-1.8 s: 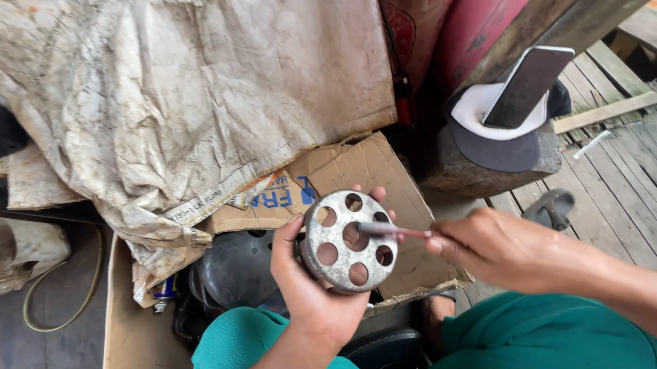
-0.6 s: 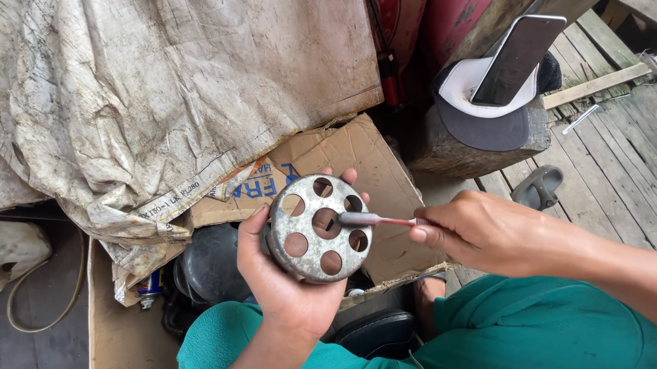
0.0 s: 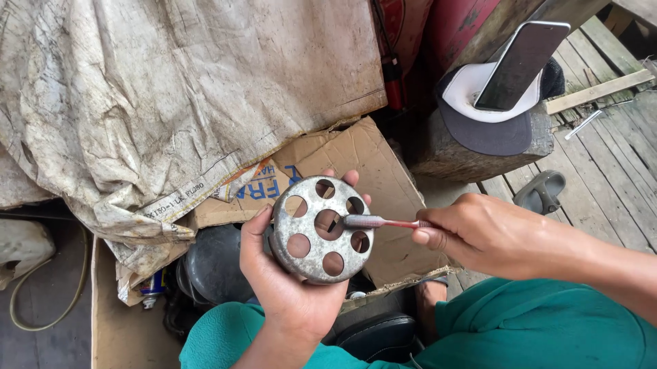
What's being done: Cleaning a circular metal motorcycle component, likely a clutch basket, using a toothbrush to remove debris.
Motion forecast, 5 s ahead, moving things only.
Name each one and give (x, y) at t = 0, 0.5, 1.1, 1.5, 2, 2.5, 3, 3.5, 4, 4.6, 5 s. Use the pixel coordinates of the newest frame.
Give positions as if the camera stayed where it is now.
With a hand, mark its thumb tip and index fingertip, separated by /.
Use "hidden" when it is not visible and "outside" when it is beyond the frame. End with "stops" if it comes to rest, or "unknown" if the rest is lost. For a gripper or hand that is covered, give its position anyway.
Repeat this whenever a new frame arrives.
red-handled toothbrush: (393, 223) (393, 252) (394, 252) (393, 223) (394, 248) (391, 238) (394, 216) (395, 250) (391, 235) (391, 241) (394, 240)
right hand: (415, 237)/(454, 245) (414, 267)/(440, 279) (414, 266)/(443, 276) (413, 238)/(450, 247) (415, 264)/(448, 275) (411, 254)/(448, 269) (413, 230)/(448, 244) (414, 265)/(460, 268) (410, 252)/(450, 265) (409, 259)/(453, 272) (414, 258)/(451, 272)

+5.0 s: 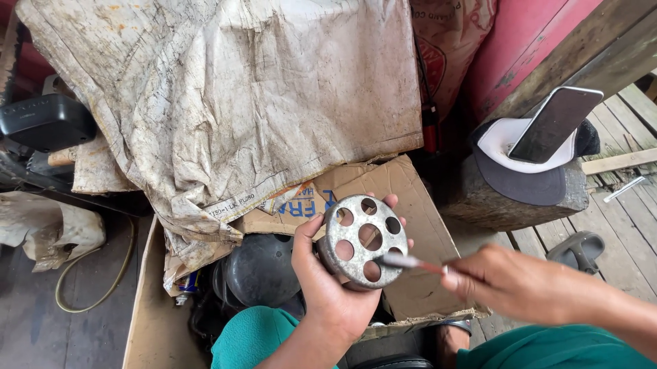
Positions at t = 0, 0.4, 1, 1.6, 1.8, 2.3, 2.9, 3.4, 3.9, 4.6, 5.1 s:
red-handled toothbrush: (423, 265) (427, 240) (426, 245) (428, 245) (427, 255) (423, 273) (422, 280) (425, 246) (429, 285) (433, 251) (436, 267)
left hand: (319, 214)/(367, 201) (321, 212)/(360, 203) (318, 214)/(360, 202) (321, 217)/(365, 203) (321, 216)/(361, 203) (320, 213)/(368, 199) (322, 213)/(370, 199) (321, 214)/(366, 202) (322, 215)/(377, 190) (319, 214)/(374, 193) (316, 214)/(371, 190)
right hand: (442, 284)/(477, 302) (442, 257)/(470, 279) (443, 261)/(464, 282) (444, 264)/(466, 287) (444, 273)/(470, 293) (439, 287)/(479, 300) (440, 296)/(484, 310) (444, 261)/(487, 274) (446, 300)/(482, 316) (453, 269)/(478, 285) (454, 284)/(487, 300)

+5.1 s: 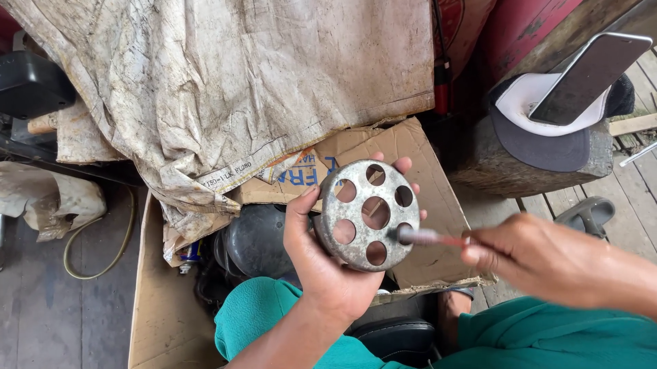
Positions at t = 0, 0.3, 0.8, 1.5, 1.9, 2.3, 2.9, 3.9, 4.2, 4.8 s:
round metal clutch housing with holes: (370, 215) (366, 215) (366, 216) (369, 219) (368, 218) (374, 222) (381, 226) (383, 228) (388, 227) (393, 231)
red-handled toothbrush: (445, 240) (446, 214) (442, 234) (443, 211) (441, 233) (443, 216) (443, 220) (443, 200) (441, 214) (441, 218)
left hand: (317, 187)/(379, 159) (312, 187)/(373, 161) (313, 189)/(376, 161) (316, 188)/(372, 168) (315, 187)/(378, 164) (324, 191)/(384, 167) (333, 193)/(390, 173) (336, 194)/(397, 173) (345, 191)/(400, 178) (352, 193)/(409, 180)
right hand: (464, 257)/(498, 273) (464, 240)/(469, 253) (462, 253)/(496, 268) (463, 232)/(481, 251) (460, 252)/(487, 269) (459, 237)/(488, 256) (460, 238)/(489, 256) (463, 222)/(477, 244) (459, 234)/(484, 251) (458, 236)/(483, 257)

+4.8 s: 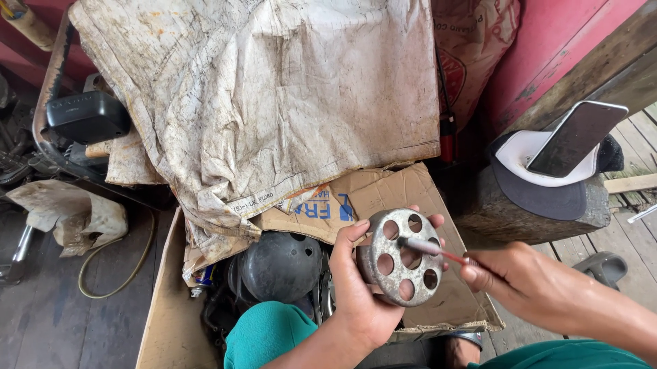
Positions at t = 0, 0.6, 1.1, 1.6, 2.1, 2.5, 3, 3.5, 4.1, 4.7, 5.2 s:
red-handled toothbrush: (446, 253) (447, 244) (439, 267) (440, 268) (443, 254) (436, 272) (438, 288) (441, 261) (440, 264) (441, 274) (440, 260)
right hand: (462, 271)/(486, 292) (465, 265)/(496, 285) (457, 283)/(491, 296) (456, 285)/(489, 302) (461, 269)/(483, 287) (456, 287)/(488, 302) (456, 300)/(483, 308) (456, 278)/(473, 292) (457, 280)/(489, 299) (454, 290)/(479, 303) (459, 274)/(483, 284)

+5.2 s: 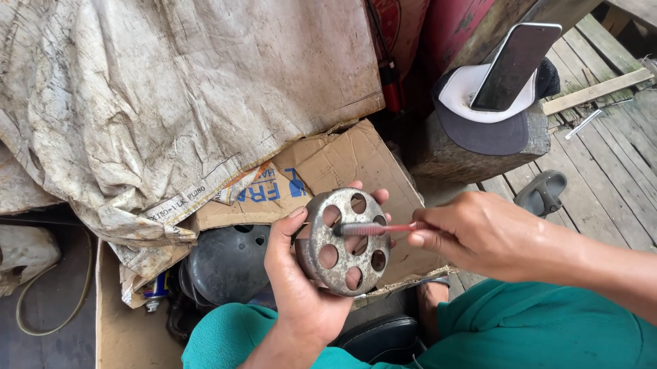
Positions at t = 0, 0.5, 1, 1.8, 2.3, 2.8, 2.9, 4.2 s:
red-handled toothbrush: (390, 229) (390, 231) (391, 249) (391, 250) (393, 215) (391, 242) (393, 219) (392, 235)
right hand: (410, 240)/(436, 243) (411, 244)/(433, 246) (409, 261)/(433, 265) (410, 262)/(437, 265) (412, 231)/(442, 237) (409, 255)/(431, 260) (410, 240)/(440, 246) (410, 250)/(440, 258)

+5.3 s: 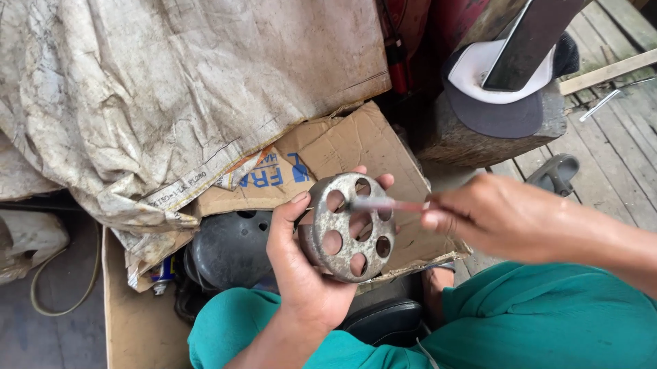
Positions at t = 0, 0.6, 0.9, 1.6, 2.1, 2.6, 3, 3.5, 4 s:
round metal clutch housing with holes: (349, 227) (350, 225) (347, 224) (344, 224) (325, 218) (321, 216) (323, 218) stops
red-handled toothbrush: (401, 206) (408, 210) (404, 207) (402, 198) (401, 200) (397, 244) (401, 214) (397, 243) (398, 209)
left hand: (307, 195)/(363, 175) (308, 195)/(365, 175) (305, 195)/(361, 172) (296, 194)/(355, 168) (270, 195)/(335, 159) (266, 196)/(332, 160) (268, 194)/(329, 164) stops
right hand: (424, 226)/(458, 237) (437, 228)/(474, 239) (433, 224)/(466, 239) (423, 219)/(455, 226) (424, 212)/(460, 223) (422, 253)/(444, 269) (424, 228)/(455, 247) (418, 253)/(445, 274) (420, 220)/(459, 231)

